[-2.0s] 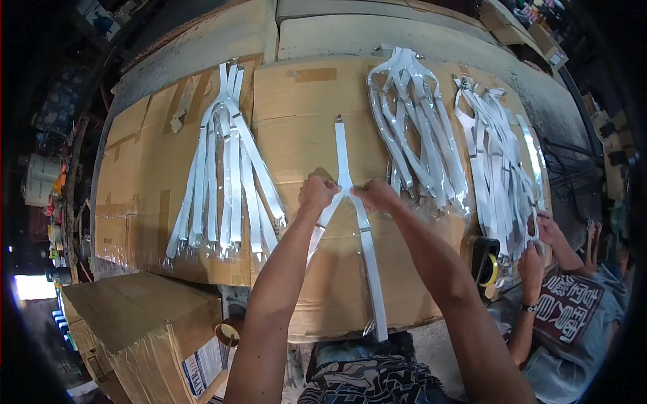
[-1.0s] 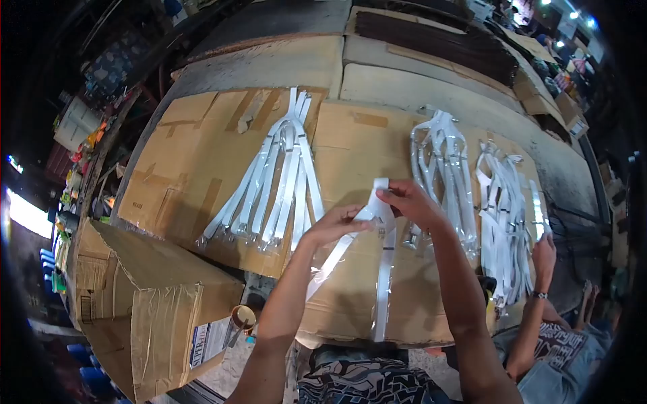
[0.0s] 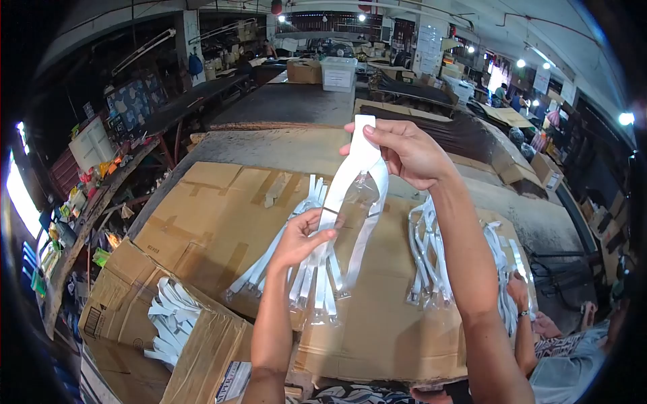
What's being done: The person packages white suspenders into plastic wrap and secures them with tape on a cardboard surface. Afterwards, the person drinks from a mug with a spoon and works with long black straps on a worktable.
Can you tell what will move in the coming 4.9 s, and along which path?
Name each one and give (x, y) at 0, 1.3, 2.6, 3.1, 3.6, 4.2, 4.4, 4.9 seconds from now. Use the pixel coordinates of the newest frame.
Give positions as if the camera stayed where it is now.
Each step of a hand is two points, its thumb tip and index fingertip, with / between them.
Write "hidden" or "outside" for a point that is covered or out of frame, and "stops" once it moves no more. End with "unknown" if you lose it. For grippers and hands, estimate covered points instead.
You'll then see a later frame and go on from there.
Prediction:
white suspenders in plastic sleeves: (362, 167) (315, 167) (319, 213) stops
left hand: (336, 234)/(334, 213) (293, 277)/(317, 262) (288, 261)/(283, 256) (375, 358)/(373, 357) (351, 356)/(351, 355) (352, 353)/(348, 354) (353, 352)/(349, 353) (356, 348)/(352, 349)
right hand: (366, 128)/(347, 130) (312, 137)/(306, 124) (350, 272)/(351, 273) (397, 338)/(398, 344) (426, 299)/(428, 300) (440, 236)/(442, 238) (436, 214)/(441, 212) (429, 203)/(431, 204)

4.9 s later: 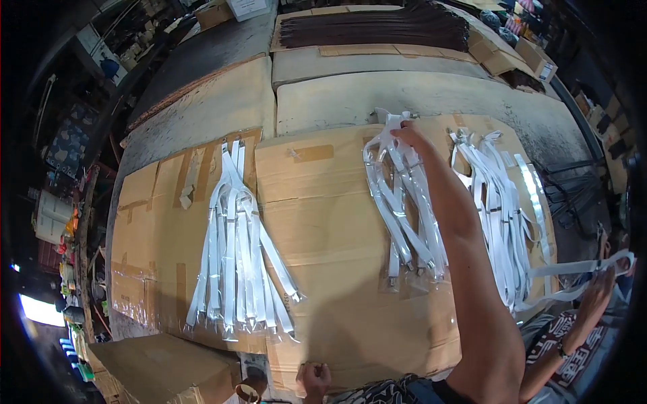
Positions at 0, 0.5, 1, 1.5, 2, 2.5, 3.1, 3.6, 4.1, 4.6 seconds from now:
white suspenders in plastic sleeves: (394, 141) (423, 235) outside hidden (328, 254) (325, 225) (330, 231) (320, 257) (323, 252) (322, 251)
left hand: (326, 366)/(321, 369) (411, 283)/(392, 229) outside unknown
right hand: (389, 132)/(393, 131) (418, 222)/(428, 210) outside unknown

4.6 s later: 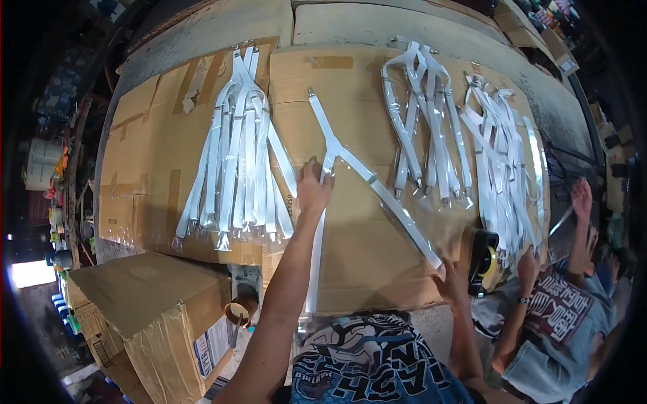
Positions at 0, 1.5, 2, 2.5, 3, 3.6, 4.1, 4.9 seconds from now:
white suspenders in plastic sleeves: (335, 151) (340, 172) (338, 171) (335, 171) (334, 171) (337, 170) (342, 173) (343, 174)
left hand: (326, 172)/(313, 161) (327, 177)/(329, 173) (328, 173)/(331, 169) (326, 176)/(331, 171) (323, 175)/(327, 174) (329, 172)/(332, 169) (336, 177)/(337, 174) (335, 176)/(338, 171)
right hand: (434, 275)/(445, 254) (356, 174)/(354, 174) (352, 174)/(348, 173) (347, 172)/(345, 169) (347, 173)/(346, 173) (345, 170)/(344, 171) (348, 175)/(348, 173) (351, 177)/(350, 173)

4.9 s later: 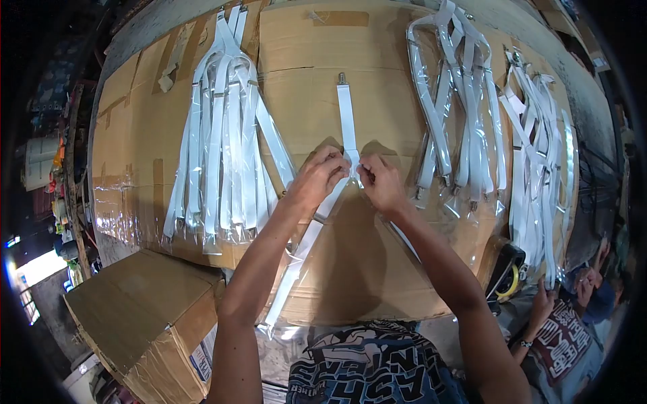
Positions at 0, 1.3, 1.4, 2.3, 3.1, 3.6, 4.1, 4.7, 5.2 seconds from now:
left hand: (342, 171)/(346, 165) (343, 163)/(346, 159) (340, 159)/(342, 156) (340, 168)/(344, 167) (343, 168)/(345, 162) (345, 170)/(345, 164) (345, 167)/(339, 152) (346, 160)/(330, 145) (354, 194)/(347, 172)
right hand: (364, 172)/(363, 165) (367, 181)/(355, 171) (367, 181)/(355, 171) (365, 179)/(353, 169) (353, 168)/(354, 163) (351, 166)/(356, 162) (356, 161)/(356, 163) (358, 185)/(348, 170) (368, 173)/(349, 164)

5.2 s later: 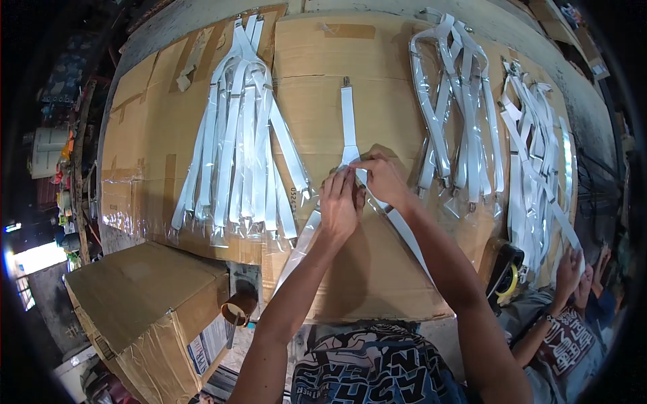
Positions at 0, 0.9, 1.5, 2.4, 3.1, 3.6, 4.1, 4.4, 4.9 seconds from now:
piece of clear tape: hidden hidden (494, 318) (482, 317) (353, 160) (350, 158) hidden hidden hidden
right hand: (372, 173)/(355, 164) (501, 319)/(506, 316) (499, 308)/(493, 309) (481, 315)/(478, 324) (359, 168)/(356, 153) (349, 163)/(351, 150) (350, 162)/(357, 148) (351, 163)/(366, 151) (364, 162)/(377, 153)

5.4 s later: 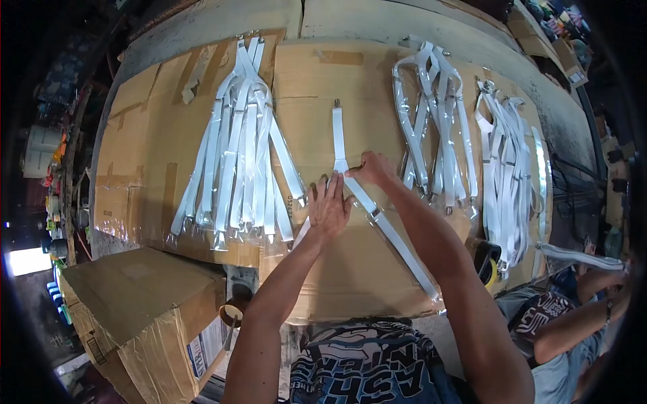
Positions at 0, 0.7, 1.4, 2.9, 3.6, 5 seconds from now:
white suspenders in plastic sleeves: (341, 169) (342, 177) (349, 175) (345, 167) (325, 199) (343, 164)
left hand: (350, 197)/(339, 175) (308, 251)/(298, 235) (319, 282)/(309, 261) (292, 347)/(286, 338) (286, 339)/(295, 333) (301, 298)/(305, 293)
right hand: (349, 174)/(366, 168) (406, 258)/(417, 248) (417, 293)/(428, 280) (307, 280)/(307, 260) (299, 341)/(294, 329) (310, 289)/(320, 272)

